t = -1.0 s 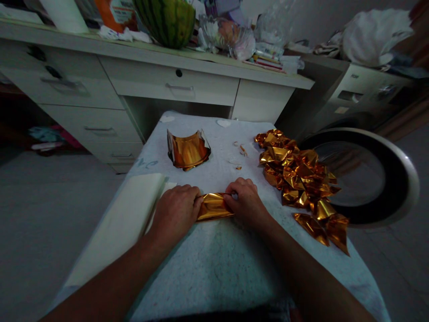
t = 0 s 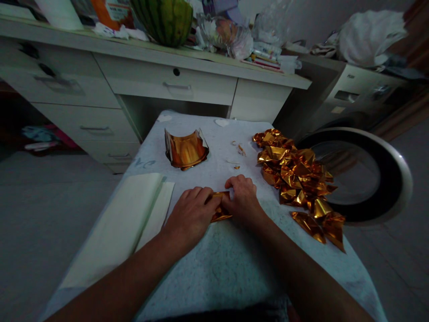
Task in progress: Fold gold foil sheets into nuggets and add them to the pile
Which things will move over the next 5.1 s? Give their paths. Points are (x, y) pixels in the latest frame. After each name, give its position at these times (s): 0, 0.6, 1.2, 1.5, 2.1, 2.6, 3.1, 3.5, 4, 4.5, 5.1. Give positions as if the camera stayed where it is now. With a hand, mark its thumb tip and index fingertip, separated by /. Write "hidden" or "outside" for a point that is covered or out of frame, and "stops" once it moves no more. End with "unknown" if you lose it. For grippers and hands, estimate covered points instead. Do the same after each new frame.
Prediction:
left hand: (214, 209)/(219, 204) (216, 210)/(223, 205) (219, 211)/(224, 205) (220, 212)/(222, 208) (219, 212)/(222, 206) (220, 212)/(224, 205) (219, 213)/(228, 203) (219, 211)/(227, 200) (220, 212)/(226, 206) stops
right hand: (225, 195)/(226, 189) (226, 195)/(226, 192) (226, 195)/(228, 194) (226, 195)/(228, 194) (227, 195)/(228, 194) (228, 196)/(228, 195) (237, 195)/(230, 188) (229, 196)/(227, 195) (228, 198)/(226, 198) (229, 198)/(227, 199) (230, 195)/(228, 195)

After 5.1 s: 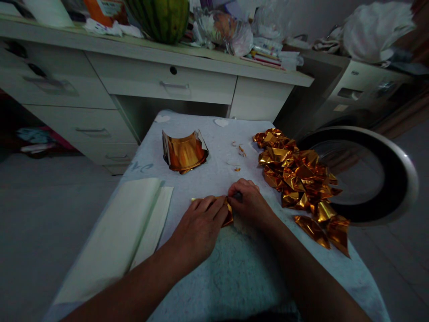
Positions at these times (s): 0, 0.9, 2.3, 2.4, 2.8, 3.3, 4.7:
left hand: (219, 217)/(229, 208) (223, 216)/(229, 207) (223, 217)/(229, 209) (223, 216)/(230, 209) (222, 217)/(230, 207) (222, 215)/(225, 213) (216, 204)/(222, 205)

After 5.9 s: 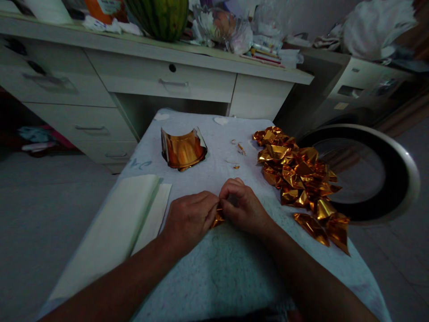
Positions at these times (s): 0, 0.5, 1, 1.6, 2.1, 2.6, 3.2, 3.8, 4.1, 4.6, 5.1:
gold foil sheet: (216, 216) (218, 215) (216, 214) (213, 210) (214, 209) (214, 209) (214, 209) (207, 203) stops
thin gold foil scrap: hidden hidden hidden hidden hidden hidden hidden (226, 200) (227, 198) (227, 204) (236, 213)
right hand: (224, 202)/(223, 206) (224, 203)/(223, 207) (222, 200)/(224, 202) (223, 196)/(223, 202) (226, 196)/(226, 200) (227, 195)/(227, 200) (231, 197)/(231, 199) (231, 194)/(230, 196) (233, 198)/(228, 198) (235, 203)/(227, 207) (243, 215)/(236, 219)

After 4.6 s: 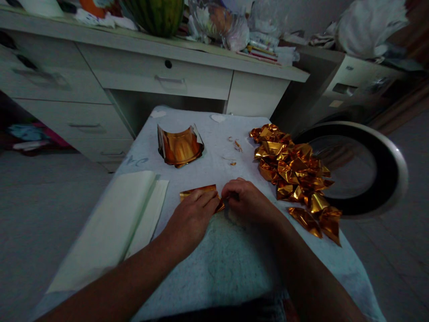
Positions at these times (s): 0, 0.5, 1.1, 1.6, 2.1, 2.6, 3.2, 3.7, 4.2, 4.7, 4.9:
thin gold foil scrap: (223, 199) (231, 206) (232, 175) (226, 164) (224, 157) stops
left hand: (216, 206)/(220, 202) (217, 207)/(220, 204) (213, 206)/(220, 201) (213, 207)/(219, 202) (213, 207)/(221, 203) (215, 209)/(221, 206) (205, 212)/(215, 201) (204, 232)/(201, 203) (200, 238)/(197, 210) (189, 243)/(194, 222) (189, 243)/(194, 224)
right hand: (232, 199)/(224, 203) (239, 210)/(232, 213) (236, 176)/(231, 172) (239, 178)/(231, 167) (229, 182)/(220, 178) (220, 190)/(209, 192) (216, 196)/(209, 192) (215, 196)/(209, 192) (205, 205)/(210, 195) (192, 215)/(208, 193) (197, 214)/(209, 193)

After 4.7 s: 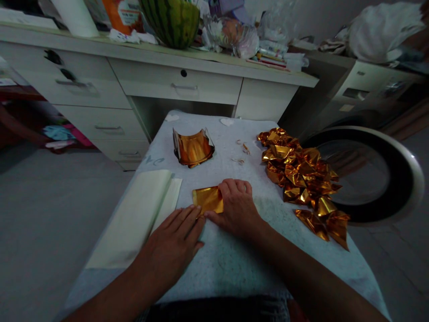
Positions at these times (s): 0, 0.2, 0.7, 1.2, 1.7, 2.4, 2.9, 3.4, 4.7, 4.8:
left hand: (201, 237)/(204, 218) (200, 237)/(205, 221) (198, 238)/(202, 222) (195, 231)/(200, 222) (207, 216)/(208, 216) (208, 213)/(207, 212) (205, 207)/(202, 212) (201, 204)/(197, 210) (200, 203)/(196, 207) (198, 204)/(195, 205)
right hand: (204, 211)/(217, 193) (208, 211)/(219, 192) (230, 205)/(218, 190) (236, 205)/(220, 187) (227, 209)/(226, 203) (222, 207)/(223, 207) (225, 203)/(226, 205) (224, 199)/(226, 204) stops

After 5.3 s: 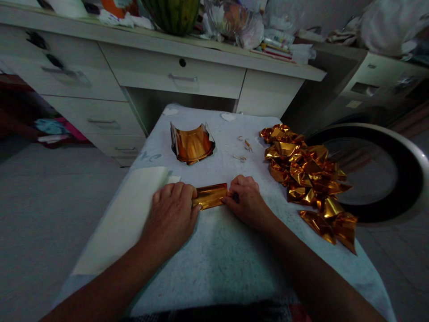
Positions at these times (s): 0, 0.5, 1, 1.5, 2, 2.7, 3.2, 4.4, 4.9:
left hand: (196, 204)/(194, 200) (202, 212)/(208, 213) (201, 217)/(213, 208) (190, 226)/(200, 212) (189, 227)/(200, 211) (188, 226)/(199, 215) (190, 225)/(199, 215) (199, 202)/(202, 197) (201, 206)/(203, 207)
right hand: (223, 198)/(229, 201) (224, 198)/(230, 201) (221, 201)/(214, 200) (218, 203)/(213, 201) (203, 204)/(210, 197) (217, 200)/(219, 179) (231, 198)/(233, 173) (225, 202)/(224, 192) (230, 201)/(230, 200)

